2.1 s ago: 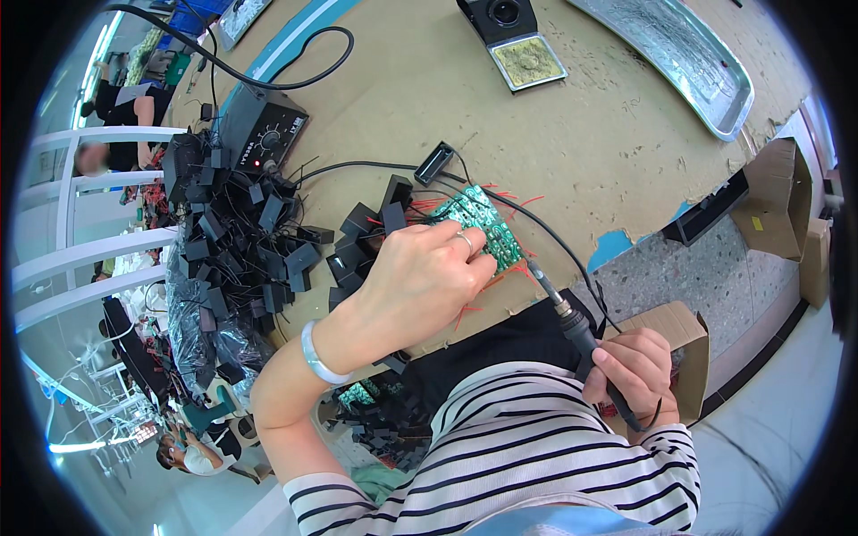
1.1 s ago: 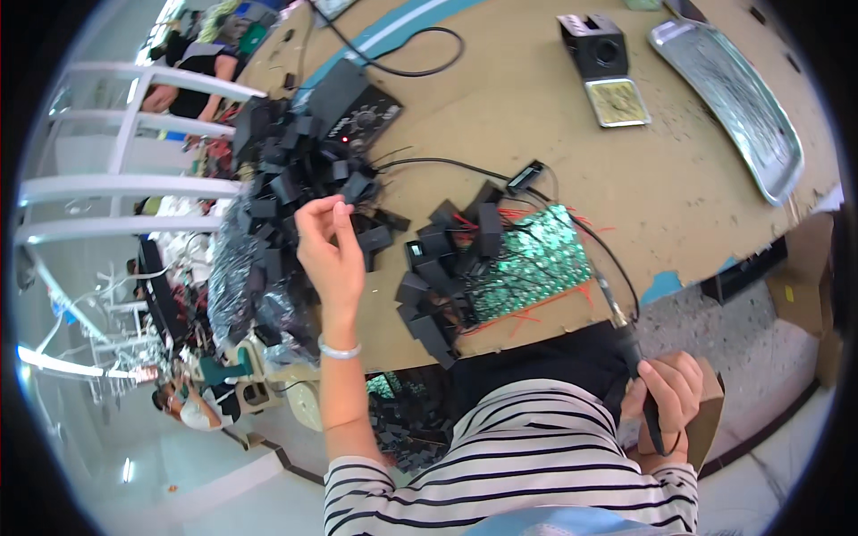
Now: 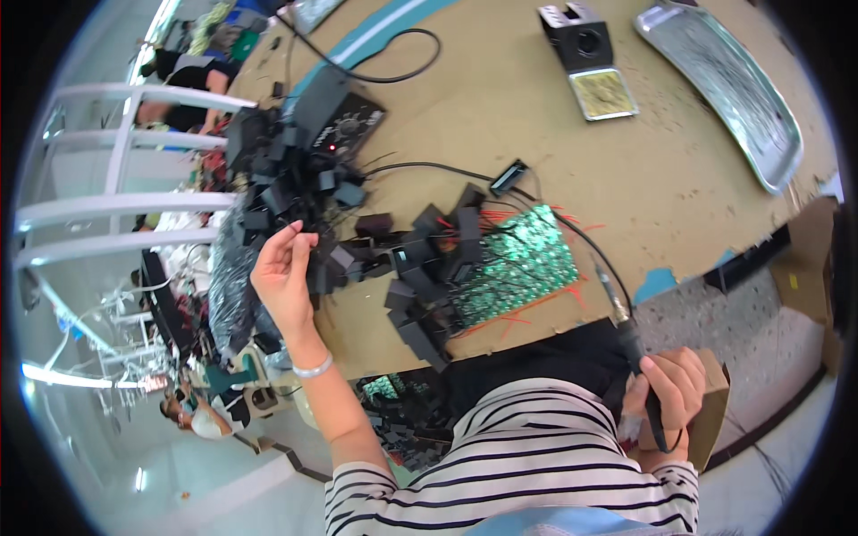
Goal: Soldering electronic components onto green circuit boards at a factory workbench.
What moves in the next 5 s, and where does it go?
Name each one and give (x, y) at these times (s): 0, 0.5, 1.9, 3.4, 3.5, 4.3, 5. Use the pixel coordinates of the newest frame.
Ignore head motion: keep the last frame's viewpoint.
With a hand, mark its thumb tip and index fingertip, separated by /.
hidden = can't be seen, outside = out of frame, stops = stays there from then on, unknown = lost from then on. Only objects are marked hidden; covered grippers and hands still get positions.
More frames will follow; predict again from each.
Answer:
soldering iron: (630, 342) (625, 339) (590, 331) (619, 334) (621, 334) (620, 338) (603, 348)
left hand: (301, 236)/(296, 223) (271, 213)/(277, 196) (508, 259)/(529, 242) (511, 259)/(528, 246) (511, 260)/(528, 246) (511, 268)/(521, 249) (529, 284)/(534, 275)
right hand: (643, 369)/(645, 359) (639, 367)/(640, 357) (606, 350)/(604, 344) (629, 360)/(626, 352) (631, 359)/(629, 351) (632, 365)/(632, 354) (618, 370)/(619, 362)

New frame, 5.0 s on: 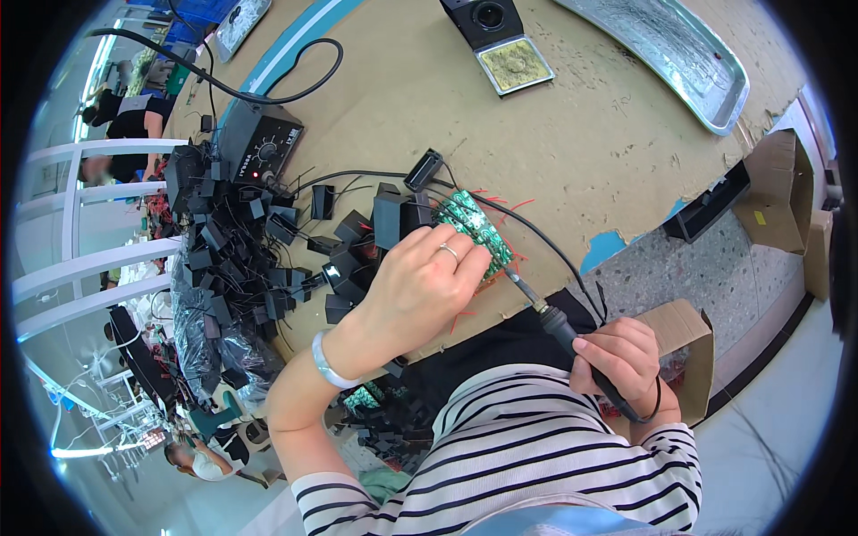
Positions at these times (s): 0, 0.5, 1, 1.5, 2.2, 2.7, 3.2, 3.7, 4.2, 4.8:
soldering iron: (559, 327) (557, 328) (563, 329) (583, 321) (600, 312) (586, 313) (579, 316) (566, 303) (559, 299) (546, 307)
left hand: (468, 275)/(470, 265) (466, 274)/(476, 261) (464, 275)/(476, 260) (466, 276)/(475, 263) (286, 282)/(276, 270) (296, 291)/(280, 281) (270, 255)/(281, 255) (469, 227)/(470, 220) (463, 224)/(469, 218) (476, 224)/(469, 219)
right hand: (580, 346)/(577, 339) (580, 345)/(576, 339) (585, 347)/(582, 341) (601, 342)/(602, 336) (619, 337)/(621, 327) (606, 337)/(609, 327) (601, 332)/(601, 326) (584, 320)/(585, 314) (576, 318)/(576, 310) (563, 328)/(563, 329)

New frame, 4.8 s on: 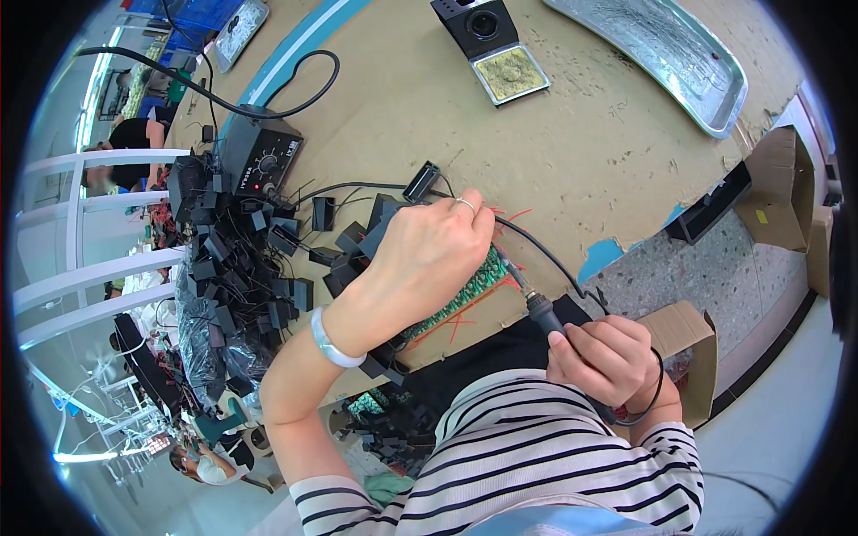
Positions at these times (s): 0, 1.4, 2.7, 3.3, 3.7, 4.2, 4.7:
soldering iron: (544, 316) (585, 322) (567, 328) (560, 331) (599, 322) (600, 319) (623, 306)
green circuit board with black boxes attached: (476, 281) (476, 281) (476, 281) (476, 281) (476, 281) (476, 281) (485, 263)
left hand: (474, 234)/(467, 230) (466, 263)/(460, 237) (479, 286)/(490, 264) (474, 289)/(483, 271) (474, 287)/(481, 277) (470, 287)/(477, 277) (484, 289)/(464, 200)
right hand: (561, 337)/(561, 338) (606, 346)/(602, 341) (589, 342)/(587, 339) (585, 347)/(579, 348) (616, 348)/(618, 341) (618, 344)/(620, 337) (633, 336)/(640, 328)

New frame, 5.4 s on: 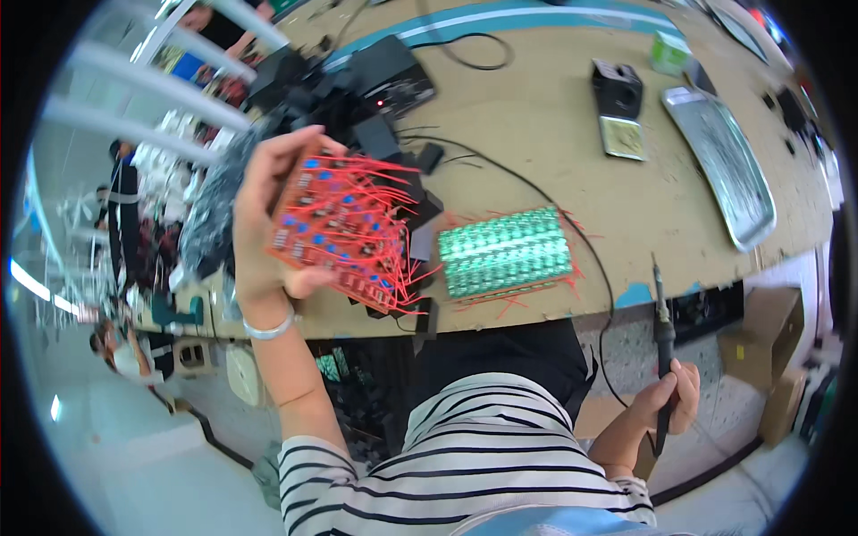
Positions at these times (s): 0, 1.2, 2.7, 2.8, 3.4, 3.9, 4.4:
soldering iron: (664, 338) hidden (538, 303) (538, 303) (525, 299) (597, 322) (607, 325)
green circuit board with black boxes attached: (342, 225) (323, 413) hidden hidden hidden hidden hidden
green circuit board with red wires: (504, 252) (504, 252) (504, 252) (504, 252) (504, 252) (514, 277) (529, 280)
left hand: (351, 279)/(312, 133) (343, 410)/(307, 410) (432, 250)/(462, 228) (434, 249)/(462, 227) (439, 252)/(436, 249) (457, 317)/(454, 311) (496, 211)/(496, 206)
right hand: (675, 374)/(676, 366) (582, 221)/(583, 216) (559, 322)/(557, 313) (558, 322)/(556, 313) (542, 317)/(541, 305) (611, 344)/(614, 336) (542, 351)/(576, 350)

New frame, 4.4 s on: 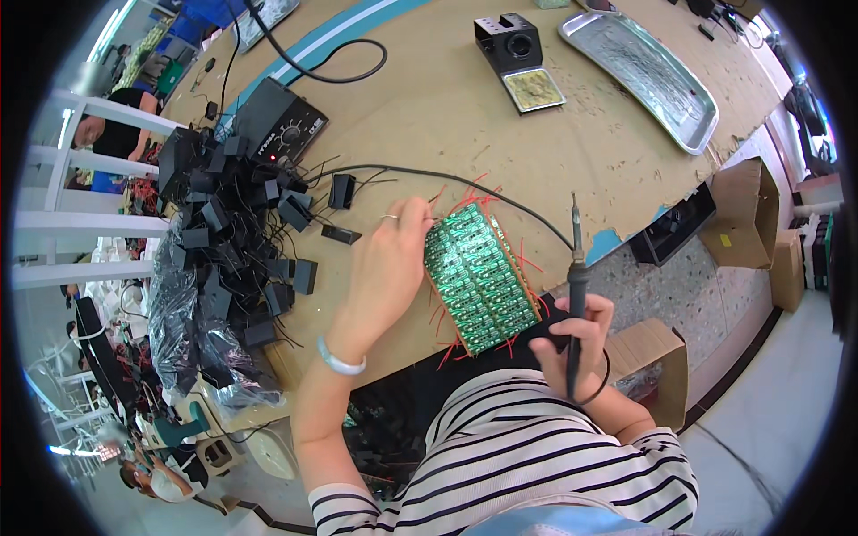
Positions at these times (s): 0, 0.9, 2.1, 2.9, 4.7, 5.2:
soldering iron: (578, 287) (531, 300) (495, 309) (492, 225) (447, 296) (443, 311)
green circuit board with red wires: (480, 277) (444, 317) (326, 320) (402, 316) (428, 274) (428, 274)
green circuit board with red wires: hidden (462, 270) (445, 305) (458, 294) hidden hidden
left hand: (419, 223)/(417, 218) (371, 302)/(367, 301) (280, 368)/(286, 365) (353, 366)/(357, 362) (371, 289)/(368, 284) (380, 299)/(372, 286)
right hand: (523, 339)/(556, 325) (495, 352)/(517, 339) (468, 361)/(485, 349) (480, 281)/(497, 266) (470, 310)/(459, 295) (469, 324)/(440, 319)

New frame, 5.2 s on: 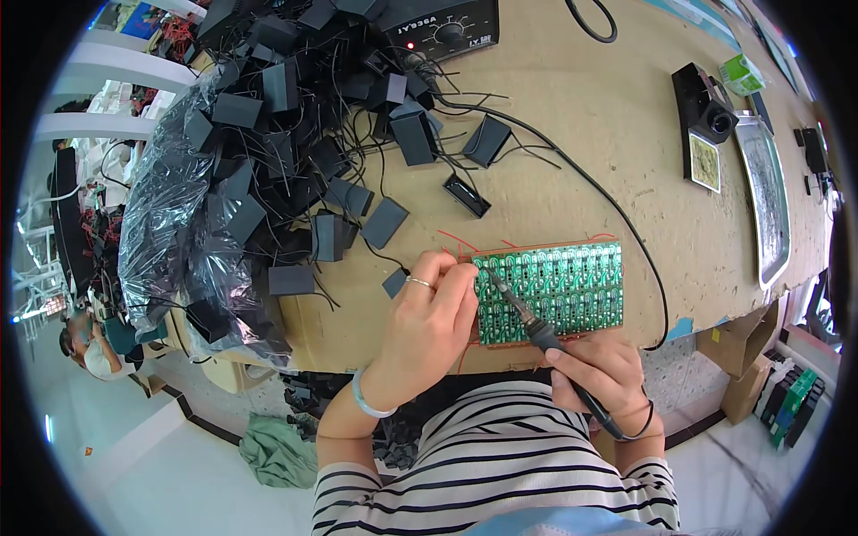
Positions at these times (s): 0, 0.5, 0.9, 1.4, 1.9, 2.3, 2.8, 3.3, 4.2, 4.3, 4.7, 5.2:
soldering iron: (546, 338) (575, 347) (585, 350) (579, 360) (572, 353) (555, 357) (543, 357) (552, 369) (581, 370) (584, 369) (596, 378) (583, 355)
small black box with wires: (395, 283) (394, 281) (416, 300) stops
small black box with wires: (385, 222) (385, 222) (385, 222) (385, 222) (385, 222) (385, 222) (385, 222) (385, 222) (385, 222) (385, 222) (407, 244) (434, 269)
left hand: (470, 290)/(471, 272) (467, 282)/(472, 273) (414, 298)/(420, 281) (378, 241)/(361, 255) (445, 295)/(464, 271) (454, 307)/(474, 286) (455, 300)/(475, 288) (457, 303)/(473, 287) (459, 307)/(476, 282) (468, 306)/(481, 277) (459, 164)/(431, 171) (429, 239)/(438, 237)
right hand: (560, 358)/(550, 352) (579, 373)/(582, 360) (588, 379)/(592, 366) (586, 384)/(589, 373) (582, 376)/(585, 362) (570, 376)/(572, 366) (558, 378)/(553, 365) (561, 388)/(556, 383) (585, 389)/(588, 386) (588, 390)/(591, 386) (598, 398)/(603, 394) (589, 377)/(593, 368)

